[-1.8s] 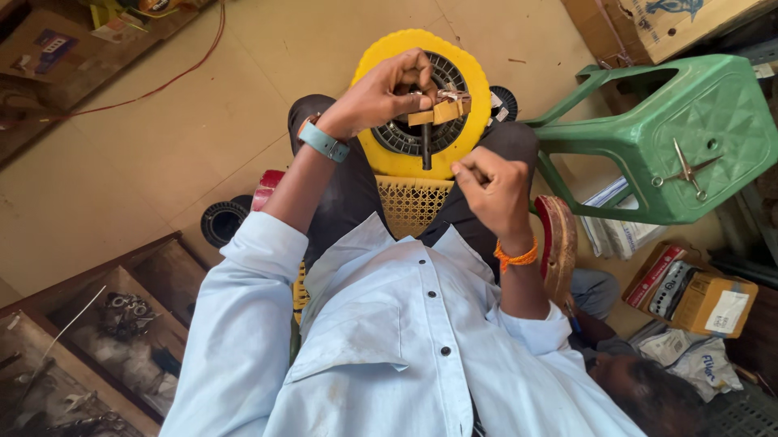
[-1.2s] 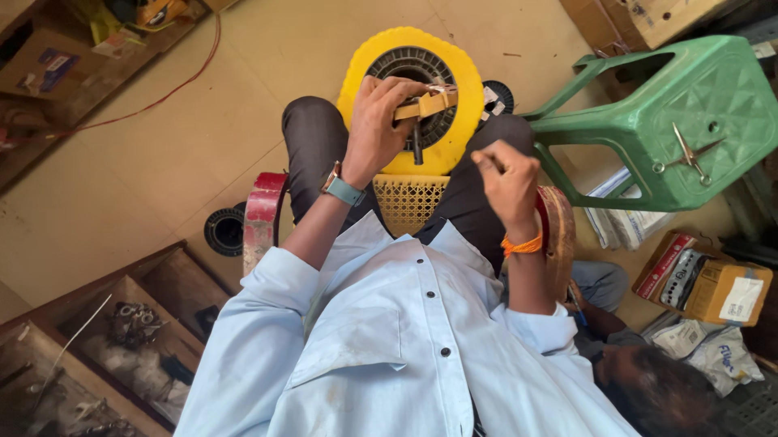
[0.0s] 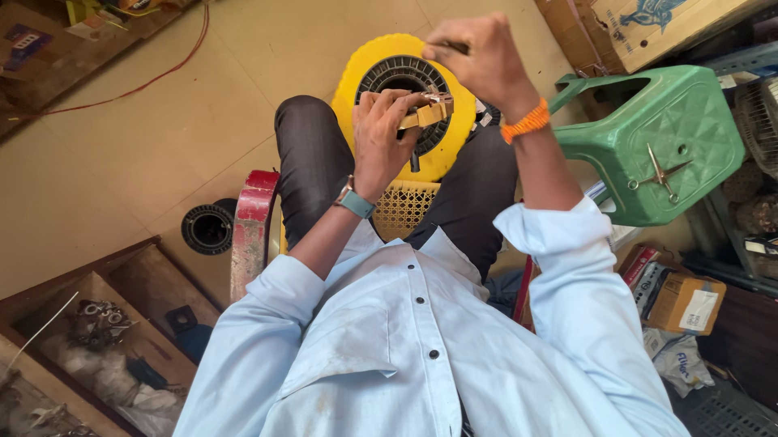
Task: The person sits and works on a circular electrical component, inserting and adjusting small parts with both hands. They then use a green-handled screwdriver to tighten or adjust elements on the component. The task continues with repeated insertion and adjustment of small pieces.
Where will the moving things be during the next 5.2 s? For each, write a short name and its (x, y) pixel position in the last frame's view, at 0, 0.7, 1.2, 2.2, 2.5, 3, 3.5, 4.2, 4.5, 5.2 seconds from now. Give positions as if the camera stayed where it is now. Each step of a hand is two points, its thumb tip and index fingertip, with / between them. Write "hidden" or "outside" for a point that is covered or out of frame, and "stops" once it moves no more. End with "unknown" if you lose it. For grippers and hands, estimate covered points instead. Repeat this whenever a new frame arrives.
thin copper winding wire: (425, 49) (435, 133) (421, 174) (408, 60) (424, 71) (433, 145) (434, 180) (453, 77) (414, 51) (433, 137)
left hand: (420, 128)/(424, 97) (414, 108)/(399, 91) (420, 135)/(416, 83) (427, 131)/(405, 92) (416, 98)/(399, 78) (409, 102)/(394, 86) (426, 139)/(414, 100) (418, 125)/(417, 99) (420, 123)/(398, 74) (411, 103)/(404, 84)
right hand: (426, 50)/(431, 43) (440, 138)/(452, 142) (423, 176)/(428, 181) (412, 60)/(411, 54) (428, 73)/(433, 67) (438, 145)/(442, 145) (441, 180)/(437, 177) (458, 76)/(464, 76) (418, 53)/(417, 49) (440, 144)/(444, 141)

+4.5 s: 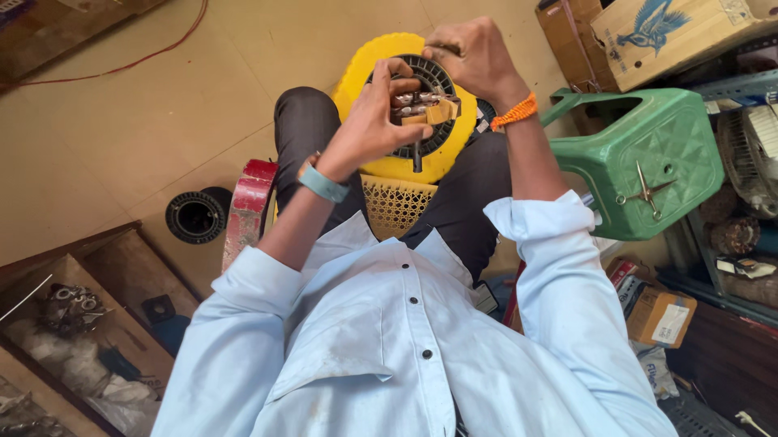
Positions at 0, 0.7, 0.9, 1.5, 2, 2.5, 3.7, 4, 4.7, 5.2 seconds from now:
thin copper winding wire: (423, 50) (438, 137) (443, 161) (475, 160) (463, 61) (408, 50) (462, 172) (492, 107) (412, 52) (448, 154)
left hand: (425, 122)/(406, 71) (416, 102)/(411, 82) (416, 104)/(410, 85) (419, 122)/(420, 96) (415, 125)/(419, 99) (416, 90)/(399, 67) (422, 126)/(426, 101) (420, 126)/(426, 102) (416, 91)/(402, 65) (424, 108)/(413, 92)
right hand: (427, 51)/(427, 47) (445, 144)/(449, 142) (446, 161)/(447, 160) (480, 161)/(479, 159) (467, 60)/(472, 64) (415, 47)/(415, 41) (466, 171)/(466, 170) (499, 104)/(502, 107) (418, 50)/(420, 47) (450, 154)/(453, 152)

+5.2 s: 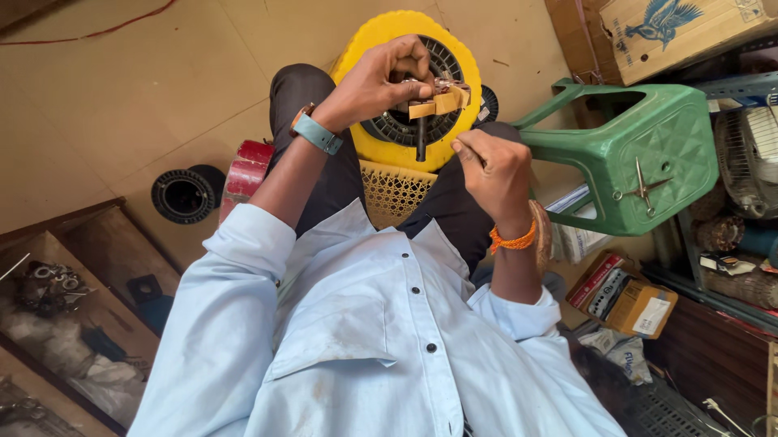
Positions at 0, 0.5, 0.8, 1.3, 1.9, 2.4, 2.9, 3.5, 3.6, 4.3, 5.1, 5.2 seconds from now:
thin copper winding wire: (453, 141) (438, 173) (497, 137) (471, 55) (421, 18) (419, 44) (439, 158) (488, 154) (495, 144) (514, 127) (427, 16) (416, 23)
left hand: (430, 91)/(420, 74) (440, 130)/(437, 81) (425, 110)/(433, 81) (426, 113)/(434, 82) (432, 123)/(425, 72) (426, 76)/(414, 53) (424, 87)/(419, 72) (431, 112)/(434, 79) (436, 118)/(432, 81) (420, 110)/(429, 85) (426, 120)/(429, 93) (427, 123)/(428, 93)
right hand: (456, 140)/(459, 139) (444, 173)/(442, 170) (504, 137)/(504, 137) (478, 54)/(482, 55) (425, 15)/(430, 9) (428, 46)/(432, 44) (442, 160)/(441, 158) (494, 154)/(494, 156) (501, 147)/(503, 149) (520, 127)/(521, 129) (428, 8)/(432, 10) (414, 16)/(418, 12)

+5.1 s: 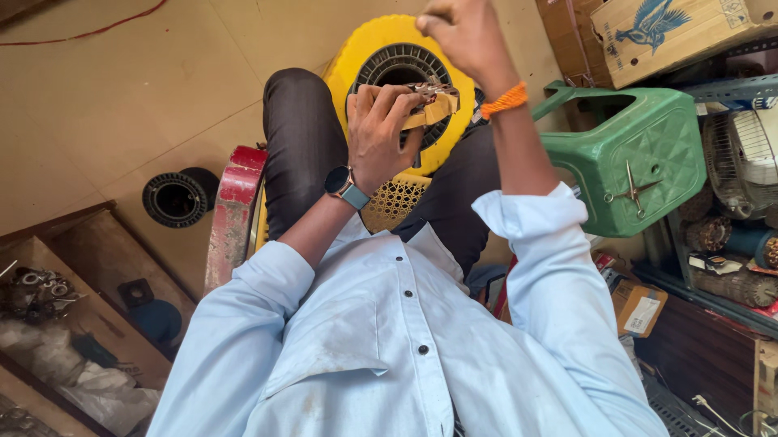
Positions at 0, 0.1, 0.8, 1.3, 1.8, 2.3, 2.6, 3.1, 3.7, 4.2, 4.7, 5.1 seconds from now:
circular motor stator with shaft: (429, 106) (431, 105) (428, 107) (427, 105) (411, 103) (409, 101) (411, 101) (396, 101) (392, 103) (394, 103) (405, 104) (406, 102)
thin copper winding wire: (418, 23) (407, 30) (432, 36) (437, 31) (466, 80) hidden hidden hidden hidden hidden hidden hidden
left hand: (417, 126)/(420, 100) (419, 129)/(419, 100) (425, 125)/(437, 94) (432, 127)/(435, 85) (403, 120)/(422, 92) (399, 134)/(394, 96) (397, 136)/(387, 104) (375, 123)/(375, 100) (365, 119)/(367, 100) (380, 124)/(375, 94) (394, 126)/(397, 107) (397, 118)/(396, 105)
right hand: (419, 16)/(423, 18) (405, 23)/(409, 19) (430, 21)/(434, 24) (435, 14)/(440, 18) (476, 83)/(470, 80) (445, 126)/(451, 115) (434, 127)/(449, 102) (417, 120)/(425, 92) (414, 118)/(421, 98) (418, 117)/(421, 100) (427, 117)/(434, 101) (427, 114)/(436, 101)

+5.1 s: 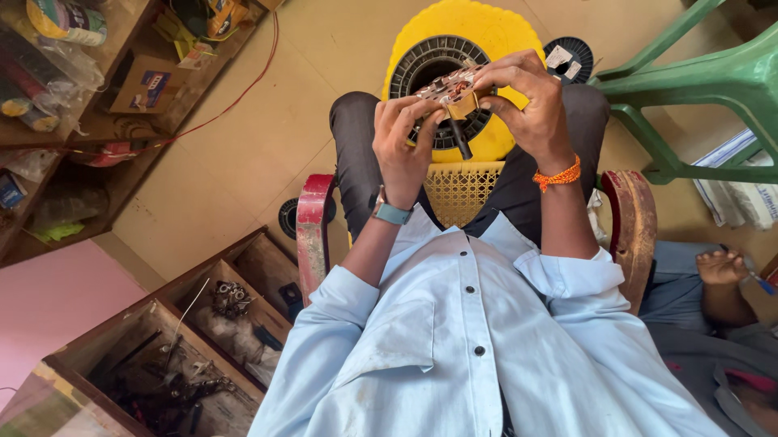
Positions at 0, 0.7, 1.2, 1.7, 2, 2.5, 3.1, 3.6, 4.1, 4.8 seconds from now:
left hand: (441, 115)/(434, 104) (437, 112)/(423, 104) (442, 120)/(434, 102) (441, 122)/(432, 104) (438, 113)/(429, 105) (437, 108)/(428, 115) (438, 105)/(429, 106) (392, 97)/(393, 88) (397, 66)/(399, 66) (462, 35)/outside
right hand: (472, 102)/(480, 84) (472, 100)/(479, 81) (470, 102)/(476, 82) (471, 102)/(477, 81) (471, 103)/(476, 82) (470, 103)/(476, 81) (474, 100)/(478, 78) (521, 94)/(514, 88) (482, 63)/(474, 51) (480, 20)/(485, 13)

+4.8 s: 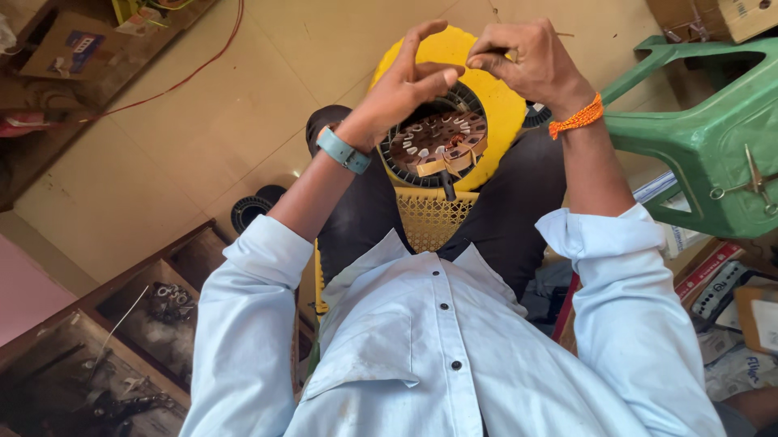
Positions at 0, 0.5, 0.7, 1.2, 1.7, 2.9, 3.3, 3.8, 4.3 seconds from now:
circular motor stator with shaft: (438, 142) (438, 143) (437, 145) (440, 142) (458, 143) (450, 134) (441, 143) (444, 140) (453, 148)
thin copper winding wire: (466, 64) (482, 148) (458, 192) (475, 200) (513, 190) (424, 74) (469, 154) (487, 209) (486, 219)
left hand: (455, 77)/(445, 23) (444, 114)/(466, 96) (445, 123)/(452, 123) (470, 100)/(469, 116) (468, 175)/(460, 130) (447, 102)/(422, 70) (430, 125)/(422, 80) (446, 128)/(442, 103) (467, 171)/(450, 126)
right hand: (472, 63)/(477, 56) (492, 150)/(491, 139) (467, 199)/(468, 190) (481, 201)/(477, 199) (521, 194)/(517, 190) (426, 77)/(423, 69) (500, 181)/(507, 184) (496, 211)/(490, 211) (494, 223)/(488, 216)

